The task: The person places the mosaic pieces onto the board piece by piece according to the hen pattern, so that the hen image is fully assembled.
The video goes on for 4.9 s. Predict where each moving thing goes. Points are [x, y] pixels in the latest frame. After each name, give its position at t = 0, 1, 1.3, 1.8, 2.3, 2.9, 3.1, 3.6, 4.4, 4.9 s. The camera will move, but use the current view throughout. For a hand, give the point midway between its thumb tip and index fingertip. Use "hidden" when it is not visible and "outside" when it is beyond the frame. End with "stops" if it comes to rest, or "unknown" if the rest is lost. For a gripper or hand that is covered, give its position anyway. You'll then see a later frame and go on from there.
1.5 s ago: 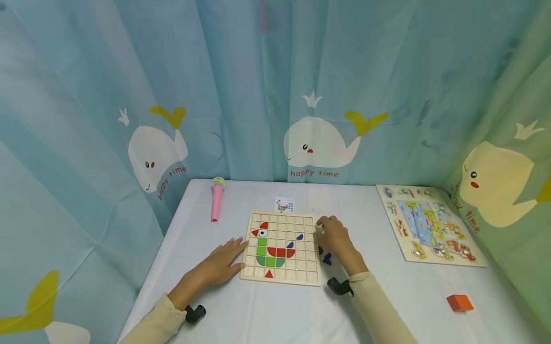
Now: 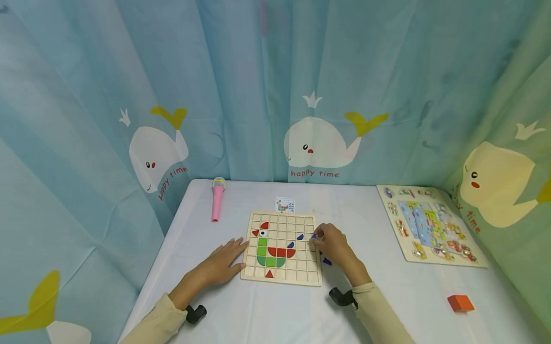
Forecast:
blue semicircle mosaic piece: [315, 236] [301, 245] stops
blue semicircle mosaic piece: hidden hidden hidden [330, 241] [329, 236] [329, 236] [327, 237] [314, 246] [301, 255] [300, 256]
right hand: [324, 240] [311, 246] [313, 246] [342, 239] [339, 238] [336, 240] [336, 241] [322, 249] [312, 257] [315, 254]

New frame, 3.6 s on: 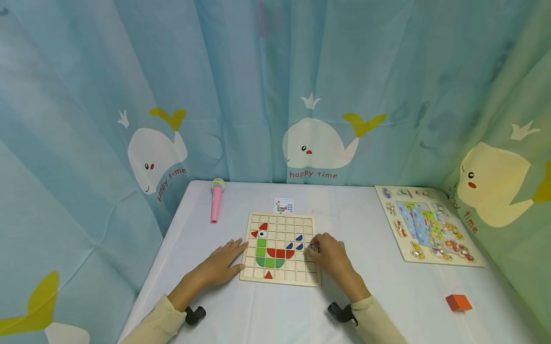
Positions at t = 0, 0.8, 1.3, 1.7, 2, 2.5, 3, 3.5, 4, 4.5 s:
blue semicircle mosaic piece: [313, 247] [301, 256] stops
blue semicircle mosaic piece: [333, 246] [333, 246] [333, 246] [333, 246] [332, 243] [336, 239] [333, 235] [312, 233] [310, 237] [309, 238]
right hand: [320, 249] [311, 257] [314, 255] [345, 245] [344, 246] [349, 240] [344, 239] [323, 237] [321, 240] [327, 241]

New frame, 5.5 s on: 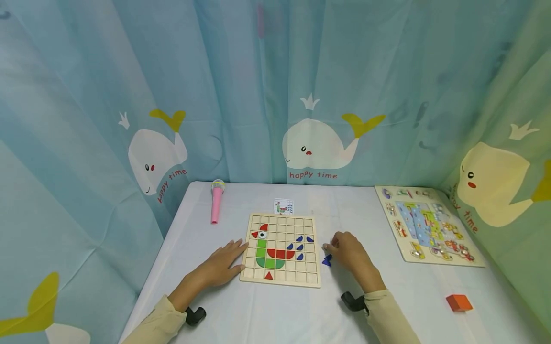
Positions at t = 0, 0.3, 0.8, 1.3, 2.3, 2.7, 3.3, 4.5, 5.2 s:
blue semicircle mosaic piece: [325, 248] [327, 245] [326, 243] [312, 243] [310, 248] stops
blue semicircle mosaic piece: [328, 258] [328, 258] [328, 258] [328, 258] [328, 258] [328, 258] [331, 250] [311, 254] [310, 258]
right hand: [339, 249] [338, 250] [337, 247] [323, 246] [323, 251] [338, 247] [344, 254] [323, 258] [324, 261]

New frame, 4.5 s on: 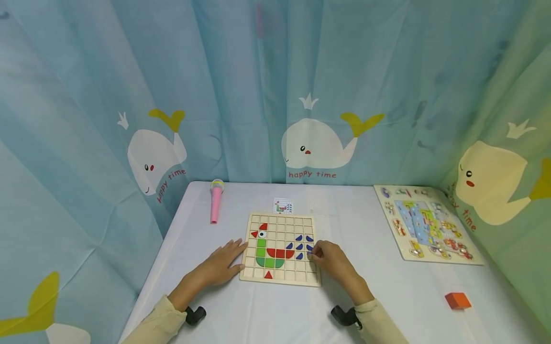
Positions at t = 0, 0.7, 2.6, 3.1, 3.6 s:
blue semicircle mosaic piece: hidden hidden [328, 257] [323, 255] [309, 265]
right hand: [322, 257] [323, 260] [342, 261] [336, 259] [321, 270]

